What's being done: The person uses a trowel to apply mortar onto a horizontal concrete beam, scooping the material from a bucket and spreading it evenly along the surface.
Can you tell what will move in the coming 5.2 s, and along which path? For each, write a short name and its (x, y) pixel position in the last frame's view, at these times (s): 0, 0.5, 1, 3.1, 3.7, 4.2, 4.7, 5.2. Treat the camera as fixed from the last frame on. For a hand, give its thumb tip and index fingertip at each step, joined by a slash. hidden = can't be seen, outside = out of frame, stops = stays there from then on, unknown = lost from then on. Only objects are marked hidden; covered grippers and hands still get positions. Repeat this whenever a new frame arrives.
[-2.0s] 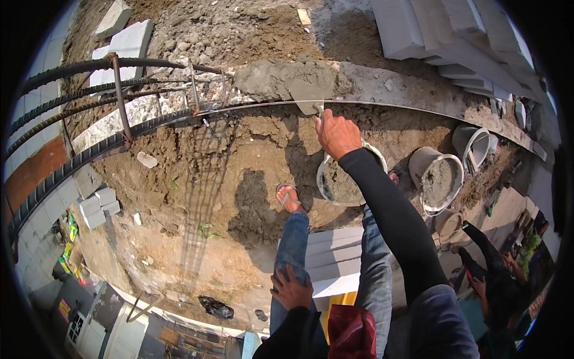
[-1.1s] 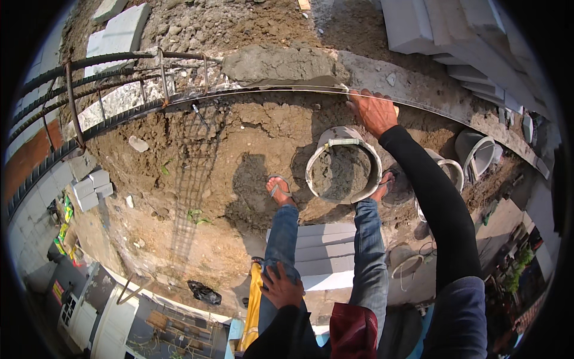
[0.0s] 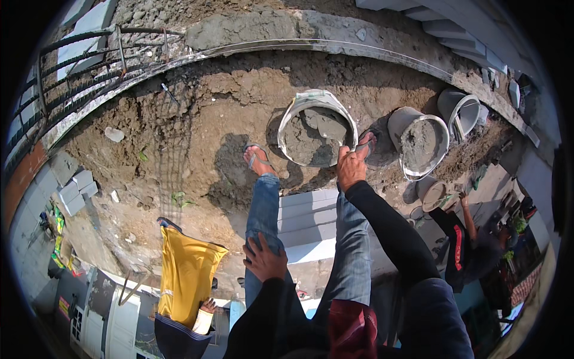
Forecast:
pointed steel trowel with wooden handle: (330, 128) (332, 132) (327, 133) outside (340, 72) (290, 44) (214, 53) (316, 62)
right hand: (343, 157)/(348, 150) (328, 138)/(334, 146) (330, 156)/(338, 158) (428, 52)/(436, 47) (334, 97)/(329, 106) (289, 62)/(281, 71) (212, 71)/(215, 83) (319, 88)/(328, 93)

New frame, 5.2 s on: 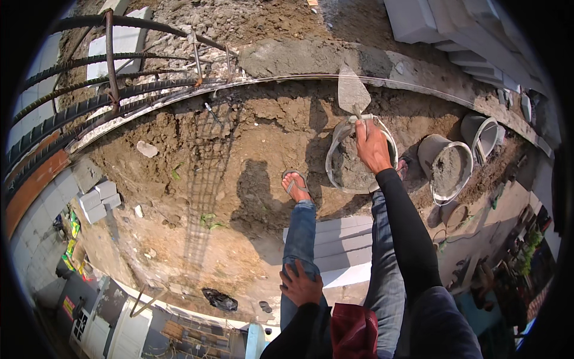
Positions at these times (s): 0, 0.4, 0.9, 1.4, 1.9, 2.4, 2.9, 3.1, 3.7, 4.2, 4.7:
pointed steel trowel with wooden handle: (353, 97) (380, 174) (344, 190) (380, 95) outside (298, 95) (283, 78) (307, 78) (304, 127) (397, 119) (353, 155)
right hand: (358, 123)/(364, 127) (381, 200)/(387, 200) (353, 194)/(355, 198) (416, 135)/(422, 140) (358, 49)/(371, 46) (301, 124)/(306, 127) (280, 101)/(291, 106) (303, 99)/(311, 107) (322, 151)/(332, 149) (418, 145)/(422, 137) (371, 178)/(372, 165)

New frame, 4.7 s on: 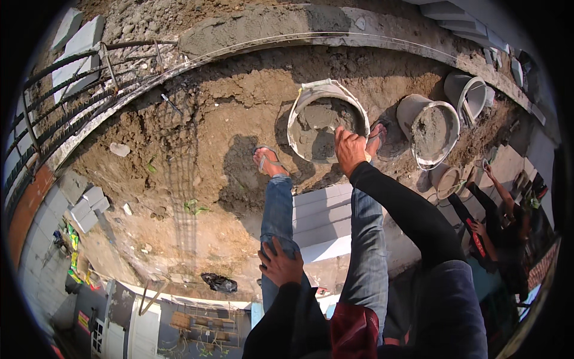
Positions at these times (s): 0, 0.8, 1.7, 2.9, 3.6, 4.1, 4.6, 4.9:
pointed steel trowel with wooden handle: (323, 121) (320, 136) (354, 141) (341, 54) (325, 56) (234, 99) (329, 62) (349, 41)
right hand: (345, 145)/(345, 131) (332, 164)/(340, 163) (371, 163)/(374, 174) (332, 71)/(317, 75) (307, 65)/(297, 64) (237, 124)/(227, 131) (319, 81)/(311, 84) (341, 58)/(334, 67)

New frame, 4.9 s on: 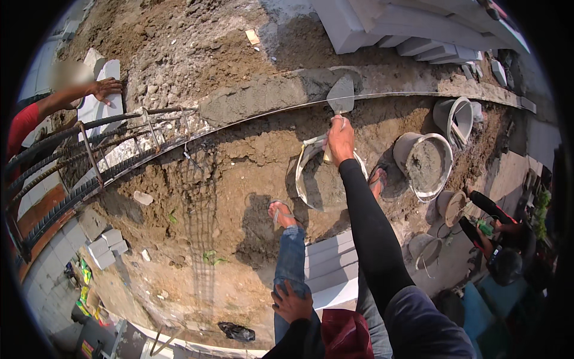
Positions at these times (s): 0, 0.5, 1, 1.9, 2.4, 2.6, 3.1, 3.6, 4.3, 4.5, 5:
pointed steel trowel with wooden handle: (341, 99) (262, 131) (346, 160) (326, 189) (353, 191) (317, 191) (326, 192) (320, 192) (379, 162) (385, 95) (395, 112)
right hand: (336, 116)/(331, 124) (269, 153)/(273, 155) (356, 172)/(360, 166) (335, 208)/(342, 208) (352, 209)/(354, 213) (319, 198)/(318, 206) (335, 215)/(339, 218) (319, 202)/(324, 203) (396, 170)/(397, 178) (403, 111)/(407, 112) (408, 135)/(415, 129)

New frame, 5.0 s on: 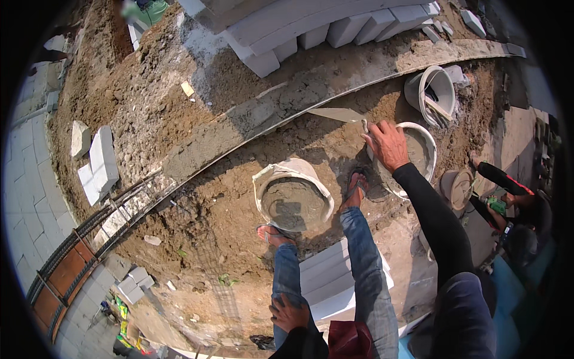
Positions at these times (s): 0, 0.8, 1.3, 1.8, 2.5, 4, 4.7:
pointed steel trowel with wooden handle: (343, 115) (319, 113) (337, 231) (334, 220) (332, 148) (319, 210) (301, 211)
left hand: (303, 305)/(282, 295) (297, 307)/(275, 296) (264, 143)/(254, 127) (250, 167)/(241, 152) (305, 312)/(277, 299) (299, 315)/(275, 303) (298, 314)/(275, 301)
right hand: (365, 137)/(371, 127) (326, 135)/(336, 139) (342, 253)/(341, 260) (339, 245)/(342, 242) (337, 174)/(343, 175) (321, 219)/(330, 213) (312, 224)/(317, 230)

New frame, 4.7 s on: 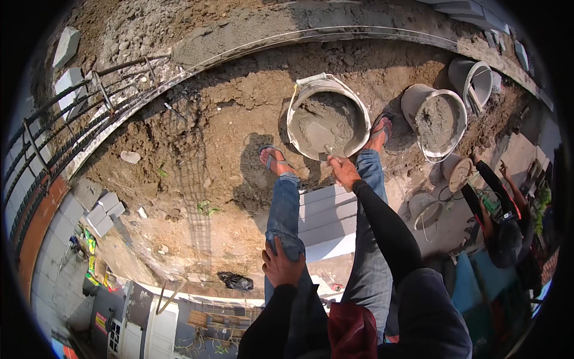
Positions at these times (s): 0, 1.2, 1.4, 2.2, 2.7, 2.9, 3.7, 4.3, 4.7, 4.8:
pointed steel trowel with wooden handle: (320, 139) (353, 30) (364, 15) (350, 37) (367, 38) (326, 32) (396, 81) (403, 52) (414, 97) (376, 126)
left hand: (300, 256)/(275, 238) (308, 254)/(281, 236) (309, 254)/(283, 236) (301, 253)/(276, 236) (302, 254)/(276, 237) (301, 255)/(276, 237) (307, 256)/(281, 237) (320, 253)/(293, 237) (313, 252)/(286, 233) (310, 251)/(284, 232)
right hand: (331, 156)/(332, 164) (388, 57)/(395, 54) (392, 42)/(399, 35) (353, 65)/(358, 73) (366, 55)/(356, 67) (326, 52)/(317, 66) (411, 101)/(416, 98) (423, 65)/(427, 59) (421, 139)/(427, 134) (396, 159)/(402, 153)

